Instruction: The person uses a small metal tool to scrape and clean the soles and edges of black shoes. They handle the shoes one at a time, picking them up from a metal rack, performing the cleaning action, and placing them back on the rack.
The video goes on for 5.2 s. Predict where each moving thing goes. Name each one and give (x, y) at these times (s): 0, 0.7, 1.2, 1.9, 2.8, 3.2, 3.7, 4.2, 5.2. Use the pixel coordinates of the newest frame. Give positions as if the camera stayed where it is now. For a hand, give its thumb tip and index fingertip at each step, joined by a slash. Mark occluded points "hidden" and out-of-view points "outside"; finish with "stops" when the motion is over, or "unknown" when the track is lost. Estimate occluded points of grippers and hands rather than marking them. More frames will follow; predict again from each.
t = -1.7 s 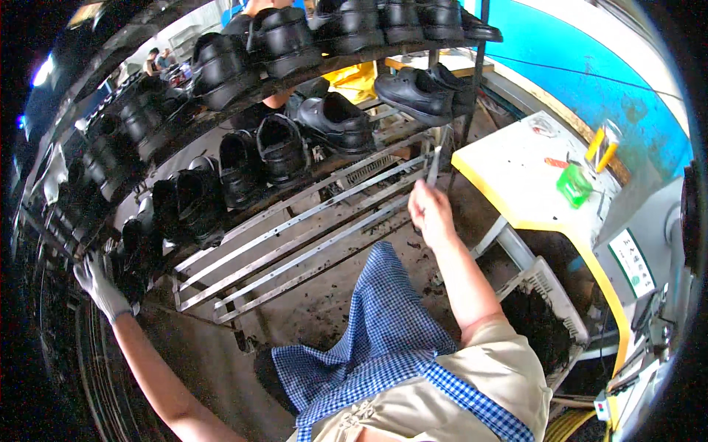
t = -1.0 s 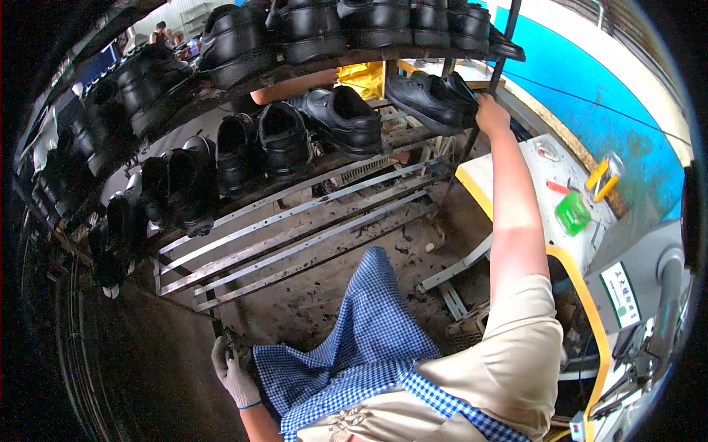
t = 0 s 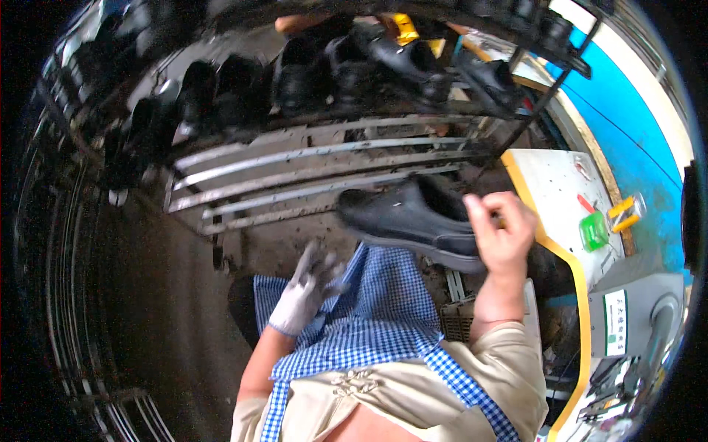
small metal knife with yellow handle: hidden (336, 256) (362, 304) (353, 327) (357, 319) (356, 320) (343, 321) (346, 319) (351, 319)
black leather shoe: (412, 221) (294, 294) (343, 353) (339, 366) stops
left hand: (307, 272)/(318, 247) (299, 283)/(277, 246) (344, 336)/(322, 294) (342, 351)/(319, 313) unknown
right hand: (466, 200)/(484, 209) (334, 261)/(328, 251) (363, 312)/(355, 299) (375, 329)/(357, 327) (385, 317)/(369, 318) (383, 317)/(369, 318) (371, 318)/(355, 318) (373, 318)/(359, 317) (381, 319)/(360, 318)

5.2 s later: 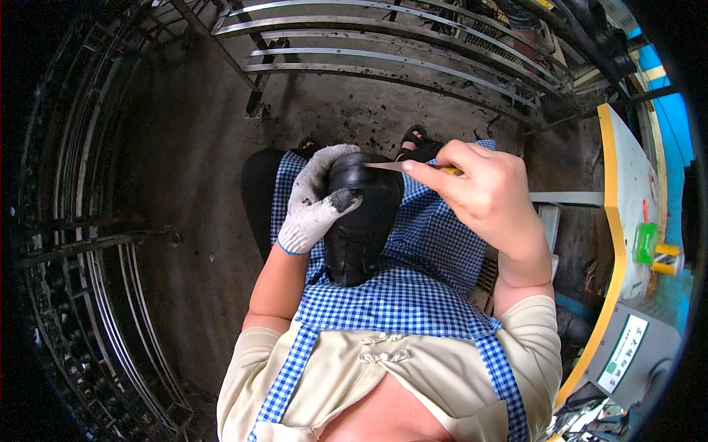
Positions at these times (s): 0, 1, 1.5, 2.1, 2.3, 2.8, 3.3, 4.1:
small metal knife with yellow handle: (400, 167) (441, 189) (462, 182) (476, 115) (466, 138) hidden hidden hidden
black leather shoe: (361, 219) (314, 183) (390, 147) (403, 142) (393, 152) (370, 158) (533, 120) (637, 85)
left hand: (364, 198)/(349, 149) (225, 147)/(267, 122) (299, 160)/(317, 152) (327, 184)/(347, 190) (315, 179)/(329, 169) (309, 166)/(323, 160) (301, 124)/(314, 104) (285, 136)/(298, 125)
right hand: (439, 184)/(416, 168) (413, 211)/(419, 153) (415, 200)/(453, 123) (442, 138)/(453, 111) (433, 181)/(448, 112) (412, 208)/(440, 128) (532, 204)/(557, 173) (622, 94)/(632, 106)

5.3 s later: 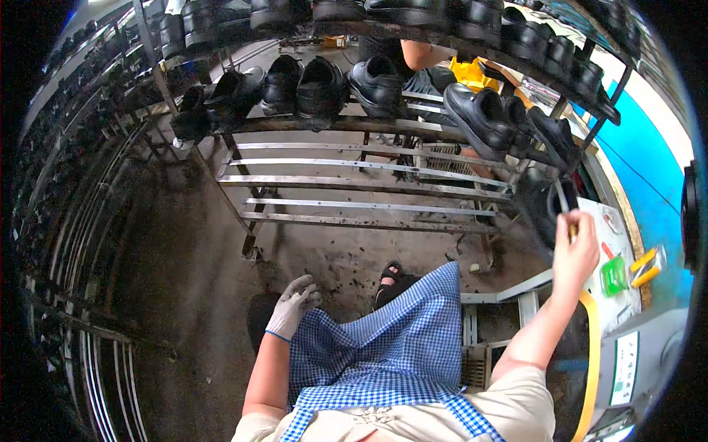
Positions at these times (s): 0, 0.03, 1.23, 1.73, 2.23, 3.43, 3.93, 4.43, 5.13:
small metal knife with yellow handle: (565, 210) (560, 221) (368, 305) (374, 304) (366, 300) (353, 273) (354, 273) (356, 270) (403, 257)
black leather shoe: (544, 208) (539, 214) (343, 301) (344, 302) (349, 312) (315, 273) (318, 275) (320, 273) (358, 286)
left hand: (307, 290)/(310, 279) (311, 291)/(313, 279) (346, 316)/(348, 297) (346, 313)/(349, 299) (336, 308)/(345, 296) (342, 287)/(340, 273) (344, 286)/(344, 275) (348, 285)/(347, 276) (362, 302)/(365, 290)
right hand: (563, 216)/(570, 218) (559, 228)/(567, 231) (366, 305)/(357, 288) (361, 303)/(365, 296) (360, 299)/(363, 295) (367, 303)/(359, 280) (366, 301)/(360, 277) (366, 300)/(360, 275) (389, 274)/(389, 258)

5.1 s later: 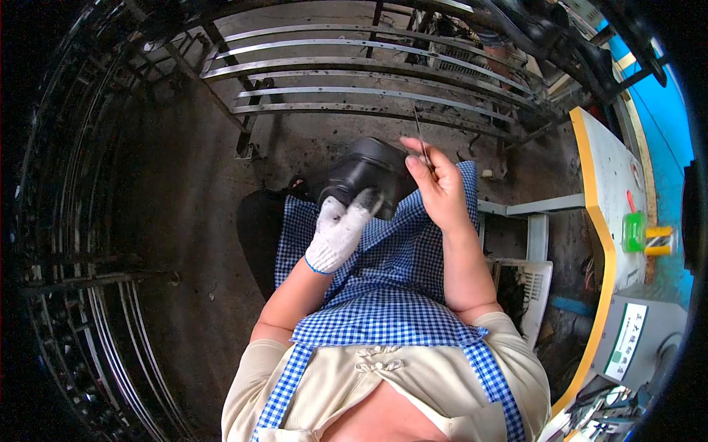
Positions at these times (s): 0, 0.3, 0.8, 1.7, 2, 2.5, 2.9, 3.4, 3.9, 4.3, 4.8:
small metal knife with yellow handle: (423, 144) (400, 159) (405, 171) (382, 170) (369, 226) (375, 229) (414, 182) (426, 220) (478, 163) hidden hidden
black leather shoe: (365, 177) (339, 167) (337, 170) (331, 233) (341, 250) (348, 256) (342, 232) (338, 181) (381, 155) (620, 113) (585, 60)
left hand: (371, 197)/(374, 182) (378, 239)/(384, 220) (325, 243)/(336, 227) (329, 206)/(318, 157) (360, 232)/(357, 177) (373, 234)/(375, 190) (344, 202)/(340, 161) (255, 151)/(265, 143) (270, 157)/(283, 143) (272, 174)/(281, 168) (280, 176)/(285, 167)
right hand: (404, 163)/(404, 144) (396, 208)/(394, 166) (392, 205)/(390, 172) (390, 190)/(378, 166) (397, 209)/(389, 200) (404, 217)/(398, 204) (402, 192)/(412, 186) (396, 238)/(408, 176) (448, 194)/(447, 169) (595, 150)/(607, 159) (578, 69)/(591, 83)

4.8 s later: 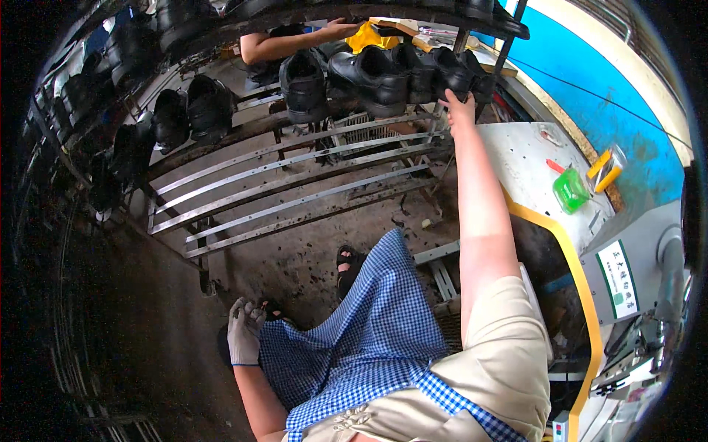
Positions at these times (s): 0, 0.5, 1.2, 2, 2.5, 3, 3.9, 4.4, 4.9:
small metal knife with yellow handle: hidden hidden hidden (303, 312) (302, 320) (313, 321) (316, 325) (323, 304) (324, 296)
black leather shoe: (416, 73) (415, 75) (394, 211) (273, 316) (274, 319) (278, 320) (281, 321) (288, 321) (290, 321)
left hand: (239, 308)/(241, 299) (244, 310)/(244, 301) (276, 317)/(269, 297) (306, 328)/(302, 312) (314, 326)/(307, 312) (313, 330)/(304, 313) (320, 335)/(310, 319) (322, 332)/(316, 317) (320, 327)/(317, 316)
right hand: (445, 90)/(465, 91) (406, 99)/(434, 89) (415, 230)/(453, 189) (312, 310)/(301, 303) (317, 309)/(315, 299) (322, 311)/(318, 301) (329, 312)/(323, 303) (326, 306)/(327, 298) (326, 304)/(326, 296)

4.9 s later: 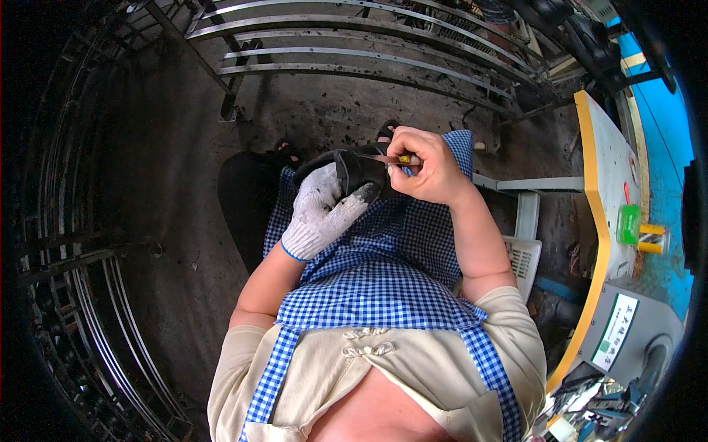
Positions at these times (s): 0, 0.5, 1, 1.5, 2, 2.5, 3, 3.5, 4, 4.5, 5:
small metal knife with yellow handle: (392, 159) (401, 158) (395, 204) (355, 177) (384, 157) (400, 151) (416, 144) (432, 138) (377, 188) (384, 175) (392, 180)
black leather shoe: (352, 172) (354, 171) (329, 145) (333, 154) (307, 120) (329, 136) (324, 153) (328, 177) (342, 210) (346, 211) (340, 206)
left hand: (371, 194)/(370, 180) (369, 192)/(371, 175) (336, 167)/(338, 152) (350, 180)/(347, 167) (308, 149)/(304, 133) (355, 221)/(367, 194) (262, 139)/(236, 112) (325, 160)/(302, 103) (359, 192)/(357, 135) (369, 199)/(368, 142) (354, 186)/(352, 134)
right hand: (390, 169)/(395, 160) (393, 166)/(397, 160) (390, 210)/(396, 198) (367, 160)/(371, 153) (375, 178)/(369, 173) (385, 172)/(375, 142) (402, 186)/(379, 171) (406, 155)/(402, 142) (412, 171)/(409, 163) (407, 173)/(406, 157) (398, 169)/(394, 153)

